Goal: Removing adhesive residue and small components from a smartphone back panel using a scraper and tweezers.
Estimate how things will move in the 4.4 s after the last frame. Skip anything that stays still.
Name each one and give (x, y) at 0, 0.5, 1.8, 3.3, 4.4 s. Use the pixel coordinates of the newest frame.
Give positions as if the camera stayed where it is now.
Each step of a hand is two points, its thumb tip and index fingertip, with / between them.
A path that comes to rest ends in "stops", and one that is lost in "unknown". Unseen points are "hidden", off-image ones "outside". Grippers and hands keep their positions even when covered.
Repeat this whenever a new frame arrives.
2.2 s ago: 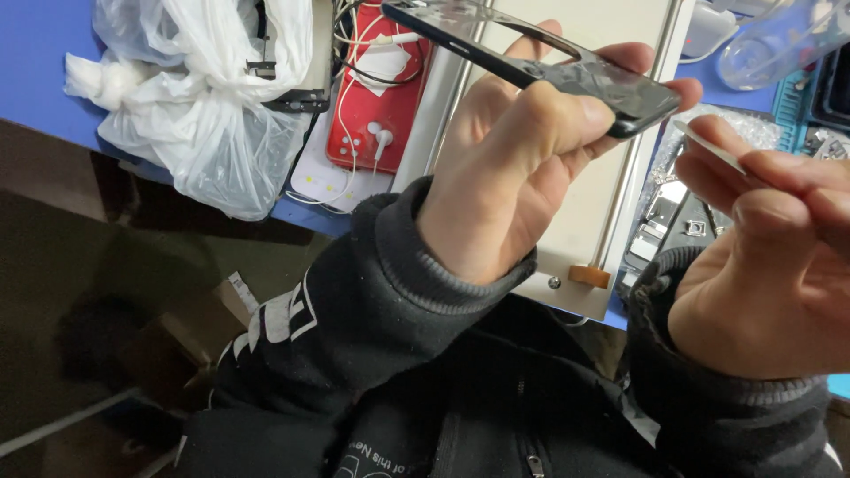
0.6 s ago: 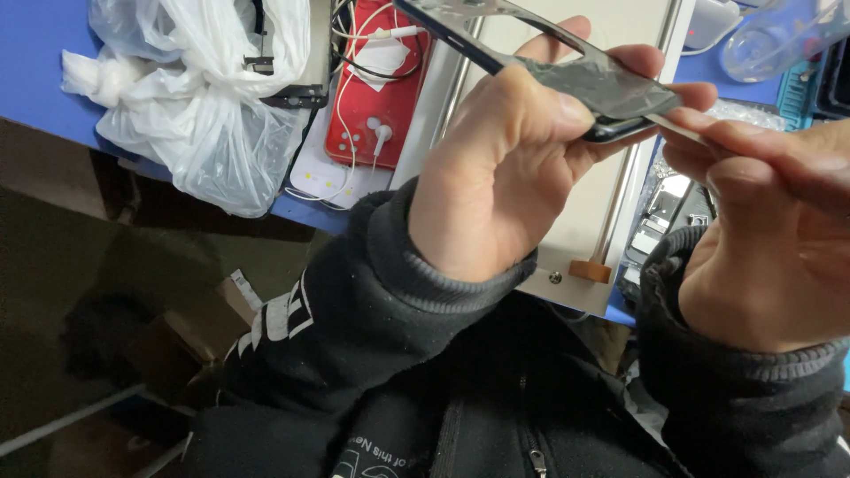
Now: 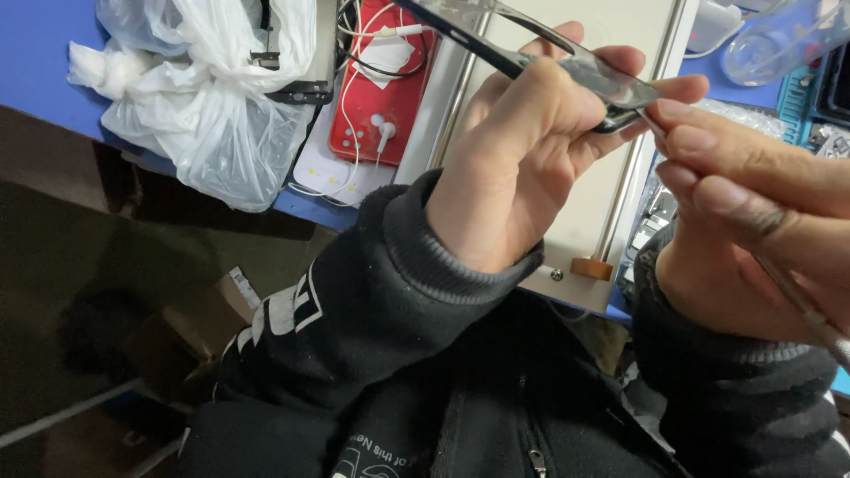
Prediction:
smartphone back panel frame: (525, 44) (517, 41) (532, 36) (534, 32) (532, 23)
metal scraper with flat blade: (757, 255) (736, 285) (768, 219) (757, 253) hidden
left hand: (552, 80)/(590, 73) (567, 81)/(581, 71) (569, 56)/(605, 76) (567, 94)/(620, 112) outside/(605, 23)
right hand: (693, 140)/(705, 153) (685, 142)/(680, 182) (688, 139)/(720, 141) (720, 164)/(732, 172) outside/(812, 220)

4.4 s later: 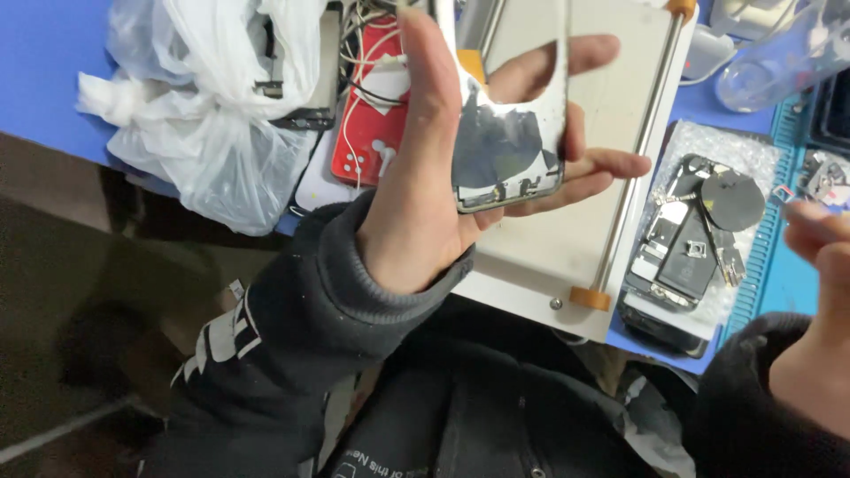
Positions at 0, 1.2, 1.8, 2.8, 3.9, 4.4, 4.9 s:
smartphone back panel frame: (507, 66) (516, 37) (504, 54) (502, 65) (448, 76) (448, 33) (527, 109)
metal scraper with flat blade: hidden (621, 304) (629, 308) (606, 327) hidden hidden (786, 194)
left hand: (409, 39)/(583, 61) (370, 32)/(580, 101) (374, 26)/(570, 103) (371, 35)/(546, 100) (412, 22)/outside outside/(509, 13) (652, 167)/(582, 47)
right hand: outside/(811, 243) (570, 229)/(609, 271) (570, 257)/(602, 253) (541, 290)/(573, 271) unknown

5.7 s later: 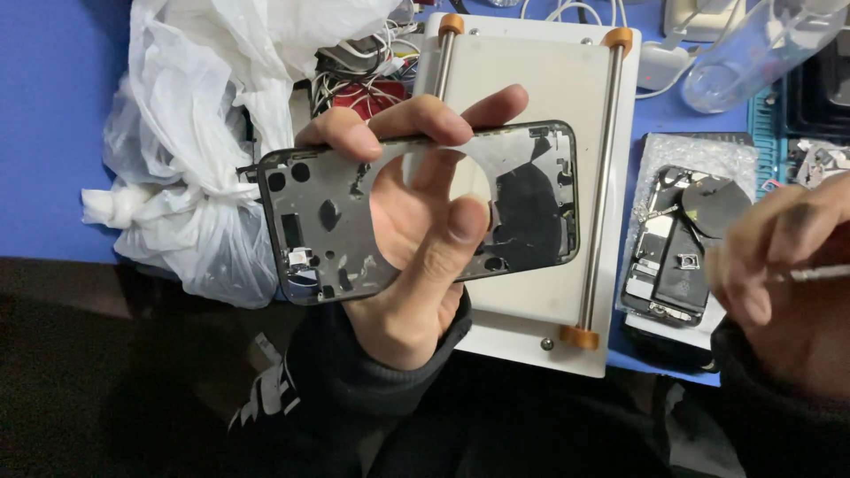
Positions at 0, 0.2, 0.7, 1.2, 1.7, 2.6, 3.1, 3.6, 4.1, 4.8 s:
smartphone back panel frame: (418, 212) (429, 203) (432, 202) (434, 211) (428, 210) (430, 208) (435, 205) (431, 205) (432, 203) (422, 202)
metal scraper with flat blade: (813, 275) (784, 232) (732, 236) (705, 256) (710, 270) (701, 260) (714, 249) (706, 243) (705, 257) (705, 335)
left hand: (478, 210)/(398, 181) (486, 211)/(407, 186) (494, 209)/(417, 179) (509, 209)/(423, 181) (491, 215)/(410, 190) (495, 205)/(421, 188) (497, 200)/(426, 184) (497, 207)/(431, 176) (498, 202)/(433, 181) (488, 199)/(422, 178)
right hand: (833, 217)/(793, 247) (745, 240)/(746, 236) (719, 226)/(710, 218) (671, 228)/(648, 238) (675, 262)/(657, 274) (670, 256)/(667, 260) (688, 249)/(709, 241) (656, 249)/(639, 246) (654, 256)/(682, 264) (641, 265)/(659, 288)

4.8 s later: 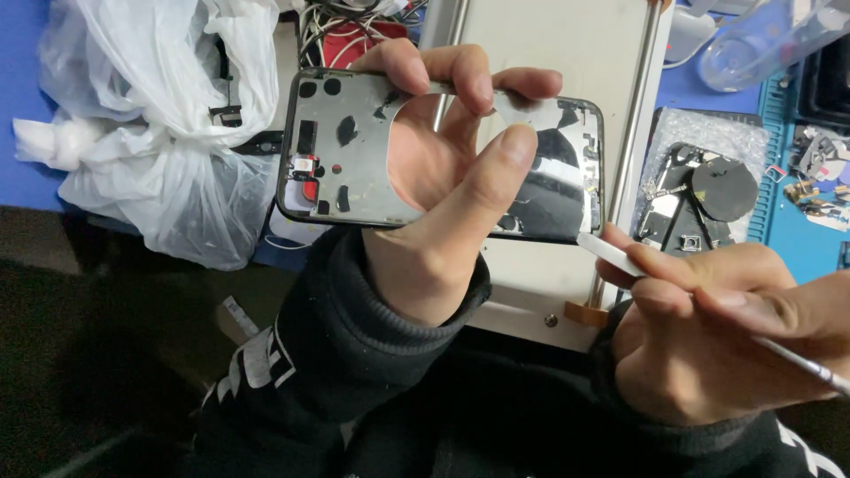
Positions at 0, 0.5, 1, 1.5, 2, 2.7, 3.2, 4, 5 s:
smartphone back panel frame: (442, 157) (438, 159) (439, 156) (434, 158) (433, 159) (428, 150) (424, 157) (421, 157) (418, 149)
metal scraper with flat blade: (728, 319) (714, 349) (698, 356) (686, 358) (679, 364) (681, 344) (677, 334) (661, 335) (707, 308)
left hand: (518, 158)/(445, 128) (515, 156)/(442, 122) (517, 159)/(444, 117) (515, 158)/(442, 127) (516, 160)/(438, 119) (507, 140)/(424, 106) (511, 148)/(408, 114) (497, 151)/(404, 113) (503, 139)/(427, 113)
right hand: (666, 243)/(680, 268) (687, 299)/(633, 252) (681, 320)/(620, 251) (675, 323)/(649, 261) (669, 327)/(633, 270) (630, 240)/(686, 287) (600, 242)/(700, 280) (634, 291)/(646, 250) (663, 237)/(665, 230)

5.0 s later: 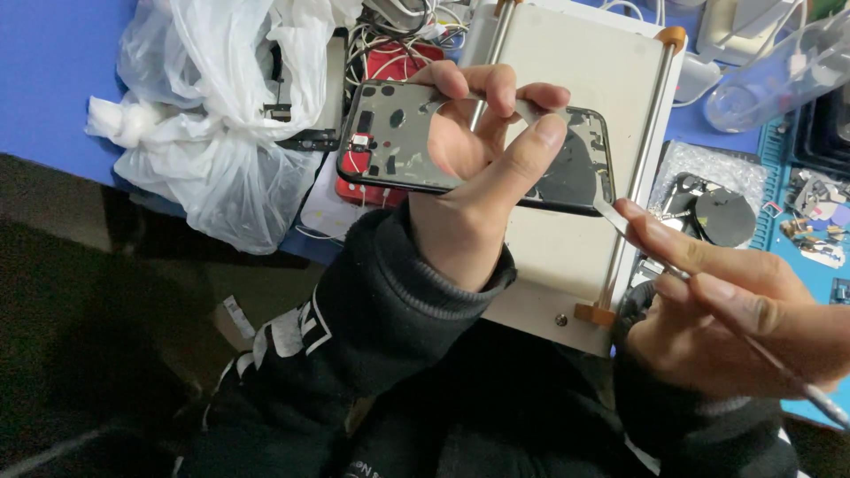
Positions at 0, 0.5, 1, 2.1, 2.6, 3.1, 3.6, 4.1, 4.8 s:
smartphone back panel frame: (475, 146) (465, 166) (483, 164) (465, 154) (464, 166) (466, 160) (466, 160) (465, 159) (475, 154)
metal scraper with flat blade: (724, 316) (737, 280) (749, 247) (712, 314) (707, 339) (649, 359) (650, 358) (633, 358) (682, 342)
left hand: (554, 143)/(487, 115) (524, 146)/(475, 109) (532, 151)/(484, 104) (536, 149)/(479, 124) (544, 149)/(480, 131) (549, 142)/(487, 107) (557, 140)/(479, 78) (556, 141)/(481, 80) (558, 147)/(506, 88)
right hand: (686, 248)/(685, 245) outside/(845, 267) (815, 279)/(741, 267) (748, 268)/(722, 237) (713, 268)/(699, 255) (654, 349)/(635, 279) (663, 346)/(650, 282) (601, 341)/(633, 318) (680, 338)/(648, 279)

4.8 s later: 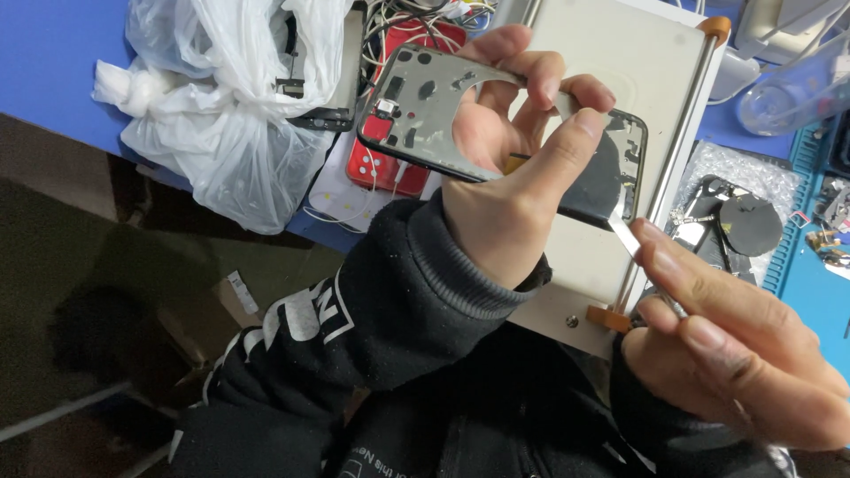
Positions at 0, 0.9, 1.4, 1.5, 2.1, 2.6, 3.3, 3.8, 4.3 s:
smartphone back panel frame: (502, 135) (490, 130) (499, 132) (502, 131) (518, 128) (520, 129) (495, 131) (496, 138) (501, 137)
metal scraper with flat blade: (704, 343) (655, 337) (745, 310) (749, 303) (766, 276) (772, 260) (685, 355) (648, 350) (706, 339)
left hand: (592, 131)/(541, 66) (579, 120)/(513, 51) (586, 127)/(536, 54) (586, 123)/(540, 53) (596, 128)/(553, 50) (598, 133)/(558, 52) (591, 128)/(534, 50) (587, 130)/(519, 60) (585, 135)/(535, 61)
right hand: (701, 339)/(672, 276) (619, 265)/(660, 295) (696, 253)/(708, 274) (701, 224)/(709, 255) (735, 245)/(760, 240) (737, 237)/(777, 236) (663, 261)/(707, 300) (608, 262)/(655, 290) (701, 294)/(728, 304)

